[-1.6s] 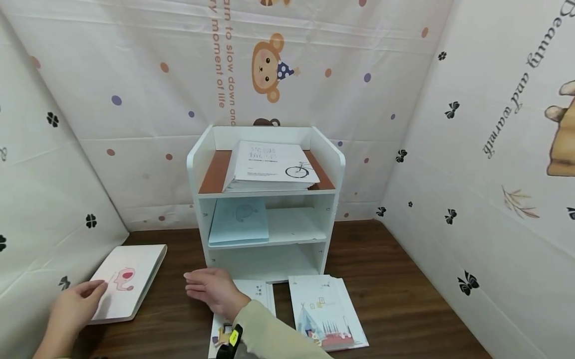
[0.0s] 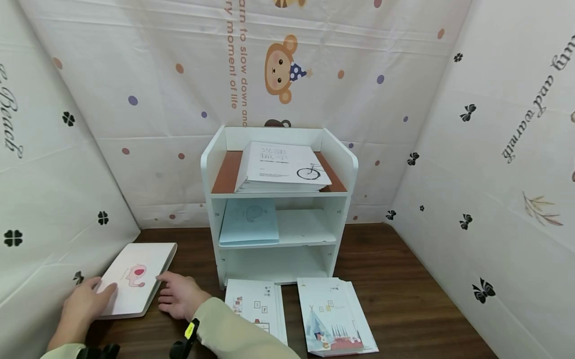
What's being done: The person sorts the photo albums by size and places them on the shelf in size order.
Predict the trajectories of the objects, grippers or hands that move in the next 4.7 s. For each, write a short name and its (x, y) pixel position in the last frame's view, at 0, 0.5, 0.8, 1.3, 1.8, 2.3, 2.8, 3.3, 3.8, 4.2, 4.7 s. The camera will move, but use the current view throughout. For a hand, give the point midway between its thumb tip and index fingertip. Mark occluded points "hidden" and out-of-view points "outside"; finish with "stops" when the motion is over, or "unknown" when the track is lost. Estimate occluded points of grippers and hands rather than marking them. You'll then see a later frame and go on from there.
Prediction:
right hand: (159, 285) (150, 283) (151, 282) (144, 283) (150, 281) (146, 282) (151, 280) (148, 282) (149, 285) (152, 286) (161, 285)

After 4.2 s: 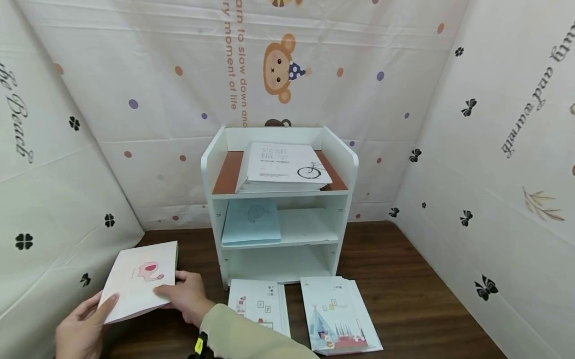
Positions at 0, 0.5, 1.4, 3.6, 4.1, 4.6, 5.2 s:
pink elephant photo albums: (142, 279) (146, 281) (155, 284) (164, 294) (161, 299) (165, 299) (178, 296)
right hand: (156, 287) (165, 286) (178, 286) (196, 307) (194, 313) (199, 313) (211, 308)

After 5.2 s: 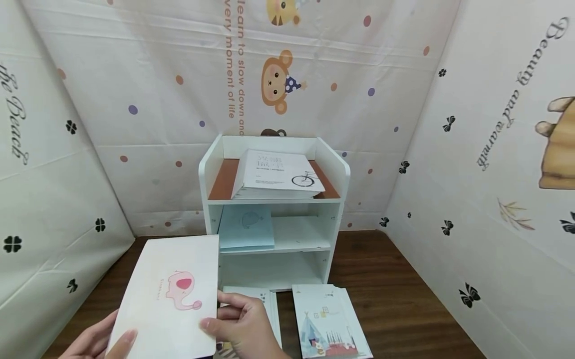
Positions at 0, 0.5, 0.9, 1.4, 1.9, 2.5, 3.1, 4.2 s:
pink elephant photo albums: (171, 298) (184, 294) (197, 291) (209, 289) (222, 287) (241, 282) (259, 276) (289, 265)
left hand: (123, 320) (141, 313) (153, 309) (168, 306) (186, 302) (210, 300) (230, 293) (265, 280)
right hand: (204, 310) (219, 308) (233, 302) (243, 299) (256, 297) (275, 295) (292, 289) (322, 279)

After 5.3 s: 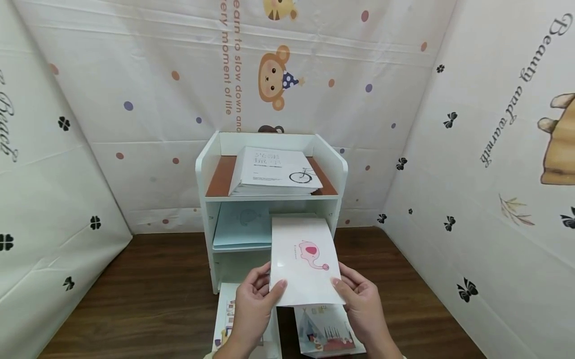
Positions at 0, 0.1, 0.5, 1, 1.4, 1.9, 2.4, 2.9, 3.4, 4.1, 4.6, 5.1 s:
pink elephant photo albums: (304, 259) (304, 258) (306, 258) (305, 257) (307, 254) (306, 254) (307, 251) (308, 249) (306, 245) (304, 240) (304, 236) (304, 233)
left hand: (281, 273) (282, 273) (283, 273) (284, 273) (283, 268) (291, 268) (287, 273) (285, 273) (285, 270) (285, 265) (284, 261) (284, 258)
right hand: (336, 272) (337, 272) (337, 271) (337, 270) (337, 265) (345, 264) (340, 263) (335, 271) (333, 267) (331, 263) (330, 259) (330, 256)

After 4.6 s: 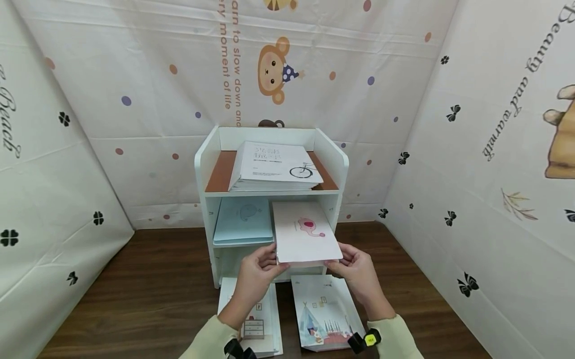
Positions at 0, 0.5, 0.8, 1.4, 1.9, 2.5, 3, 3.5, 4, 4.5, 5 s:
pink elephant photo albums: (304, 231) (304, 228) (303, 226) (303, 226) (303, 225) (303, 223) (301, 220) (300, 217) stops
left hand: (284, 256) (284, 252) (284, 251) (281, 251) (281, 254) (282, 251) stops
right hand: (331, 254) (330, 251) (329, 250) (331, 250) (332, 254) (330, 250) (330, 247) (330, 244) stops

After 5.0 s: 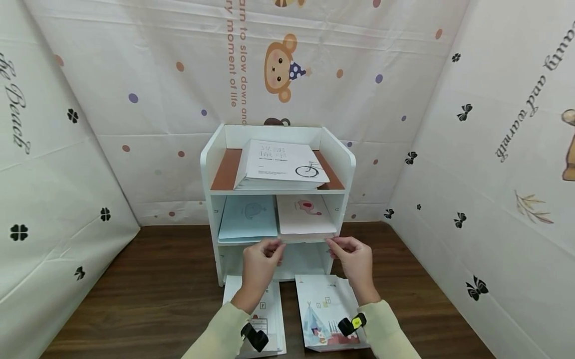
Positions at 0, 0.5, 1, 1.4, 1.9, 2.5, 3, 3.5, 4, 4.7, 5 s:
white photo albums with room illustration: (261, 315) (261, 315) (261, 315) (261, 315) (261, 315) (261, 315) (261, 315) (248, 309) (244, 311) (247, 305) (249, 299)
left hand: (285, 247) (278, 260) (269, 273) (257, 286) (241, 303) (222, 314) (223, 318) (226, 319) (220, 314) (219, 312) (221, 307)
right hand: (332, 243) (321, 255) (311, 268) (303, 280) (295, 296) (291, 305) (289, 309) (285, 310) (283, 308) (278, 311) (275, 312)

